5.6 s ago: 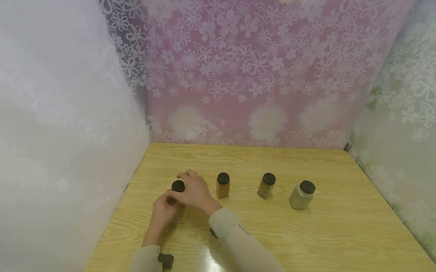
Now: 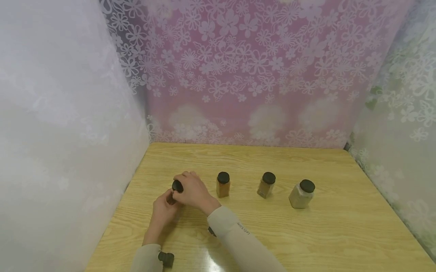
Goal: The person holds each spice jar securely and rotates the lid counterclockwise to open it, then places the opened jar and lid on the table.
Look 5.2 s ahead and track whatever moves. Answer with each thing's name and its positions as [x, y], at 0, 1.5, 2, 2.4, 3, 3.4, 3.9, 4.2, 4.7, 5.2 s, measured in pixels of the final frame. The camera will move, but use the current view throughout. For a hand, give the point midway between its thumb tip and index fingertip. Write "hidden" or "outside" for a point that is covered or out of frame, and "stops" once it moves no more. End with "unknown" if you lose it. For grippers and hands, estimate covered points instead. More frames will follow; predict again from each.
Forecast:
black screw lid of the beige spice jar: [177, 186] [213, 225] [218, 230] stops
left hand: [186, 193] [189, 194] [188, 194] [185, 191] [215, 179] [223, 182] [225, 182] stops
right hand: [179, 185] [216, 223] [219, 227] [222, 228] [235, 175] [230, 175] stops

